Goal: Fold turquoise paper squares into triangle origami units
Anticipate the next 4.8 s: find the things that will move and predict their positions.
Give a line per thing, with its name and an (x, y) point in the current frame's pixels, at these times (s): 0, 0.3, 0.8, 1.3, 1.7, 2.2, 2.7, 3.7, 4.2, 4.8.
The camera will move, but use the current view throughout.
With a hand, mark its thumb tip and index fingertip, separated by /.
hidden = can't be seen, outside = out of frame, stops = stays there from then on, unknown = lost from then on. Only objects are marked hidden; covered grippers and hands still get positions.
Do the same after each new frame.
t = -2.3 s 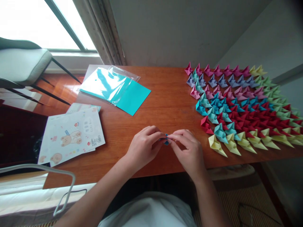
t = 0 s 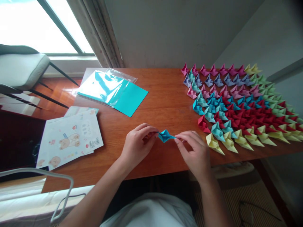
turquoise origami boat: (165, 136) (164, 136) (163, 136) (170, 127) (245, 88) (236, 93) (233, 97) hidden hidden hidden
stack of turquoise paper squares: (130, 98) (130, 98) (130, 98) (130, 98) (130, 98) (130, 98) (130, 98) (128, 97) (135, 101) (146, 110)
left hand: (156, 134)/(160, 135) (155, 134)/(159, 132) (153, 131)/(156, 130) (153, 132)/(157, 131) (154, 133)/(158, 133) (154, 134)/(158, 133) (154, 134)/(158, 133) (142, 129)/(140, 118) (144, 133)/(147, 123) (152, 138)/(153, 130)
right hand: (177, 139)/(175, 140) (177, 140)/(175, 139) (167, 136)/(167, 137) (178, 128)/(177, 132) (253, 91)/(253, 91) (243, 93)/(241, 94) (239, 97)/(237, 98) unknown

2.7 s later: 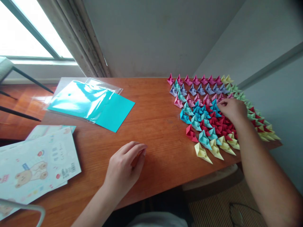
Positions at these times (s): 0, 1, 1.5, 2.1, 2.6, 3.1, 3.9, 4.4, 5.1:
stack of turquoise paper squares: (114, 112) (113, 112) (121, 116) (135, 125) (126, 126) (123, 125) (124, 128) (119, 124) (119, 124)
single turquoise paper sheet: hidden hidden hidden hidden hidden hidden (124, 123) (126, 123) (134, 118)
left hand: (143, 152)/(147, 151) (129, 146)/(127, 133) (132, 151)/(135, 139) (141, 155)/(141, 146) (128, 149)/(130, 146) (131, 148)/(132, 139) (110, 146)/(116, 140) (113, 153)/(121, 149) (136, 153)/(139, 141)

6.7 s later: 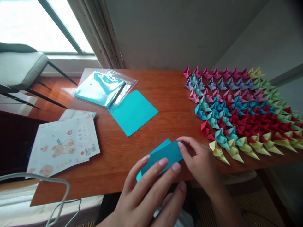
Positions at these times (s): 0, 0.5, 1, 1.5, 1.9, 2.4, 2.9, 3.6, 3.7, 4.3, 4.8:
single turquoise paper sheet: (160, 159) (164, 160) (163, 155) (163, 150) stops
left hand: (163, 193)/(179, 186) (145, 164)/(149, 148) (140, 165)/(147, 151) (166, 181)/(176, 166) (172, 175)/(172, 154) (172, 175)/(173, 154) unknown
right hand: (180, 143)/(177, 142) (192, 156)/(188, 153) (188, 167)/(185, 164) (183, 152)/(181, 148) (186, 146)/(184, 138) (179, 149)/(180, 140) (178, 149)/(180, 143) (179, 149)/(180, 144) (179, 150)/(180, 144) (181, 149)/(182, 145) (185, 148)/(184, 146)

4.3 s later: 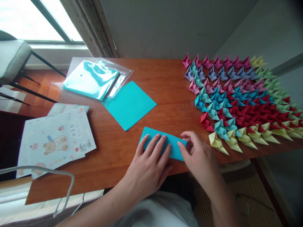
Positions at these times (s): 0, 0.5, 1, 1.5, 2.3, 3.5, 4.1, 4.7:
single turquoise paper sheet: (164, 144) (163, 143) (165, 142) (167, 146) (168, 148) (170, 148) stops
left hand: (171, 166)/(172, 147) (149, 142)/(146, 120) (150, 143)/(142, 118) (149, 142)/(147, 136) stops
right hand: (181, 142)/(181, 137) (185, 140)/(184, 139) (189, 141)/(189, 139) (190, 138)/(191, 131) (189, 138)/(191, 133) (192, 140)/(196, 137) stops

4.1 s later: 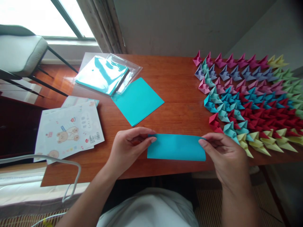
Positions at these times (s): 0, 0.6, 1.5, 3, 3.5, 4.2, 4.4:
single turquoise paper sheet: (176, 147) (176, 147) (177, 148) (174, 144) (169, 135) (167, 132) (168, 132)
left hand: (156, 139)/(155, 134) (156, 138)/(155, 133) (156, 139)/(155, 133) (154, 137)/(153, 132) (151, 126)/(151, 128) (149, 124)/(150, 123) (151, 124)/(156, 124)
right hand: (199, 141)/(204, 138) (200, 140)/(203, 139) (201, 141)/(205, 138) (198, 138)/(201, 137) (188, 126)/(188, 128) (185, 123)/(185, 125) (184, 123)/(185, 123)

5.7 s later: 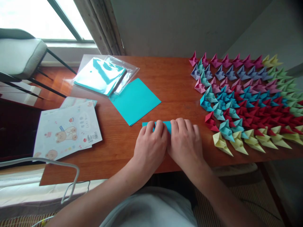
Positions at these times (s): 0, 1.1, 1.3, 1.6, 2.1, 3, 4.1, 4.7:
single turquoise paper sheet: (165, 131) (164, 131) (163, 132) (163, 132) (163, 131) (165, 129) (170, 150) (171, 152)
left hand: (162, 136)/(163, 134) (159, 136)/(161, 132) (147, 137)/(152, 128) (161, 157)/(165, 142) (168, 162)/(163, 143) (162, 147)/(166, 139) (168, 145)/(165, 145) (168, 145)/(164, 149)
right hand: (172, 129)/(171, 127) (175, 133)/(170, 126) (175, 133)/(169, 125) (178, 134)/(170, 125) (177, 133)/(170, 125) (174, 145)/(172, 146) (175, 144)/(174, 142) (178, 142)/(174, 142)

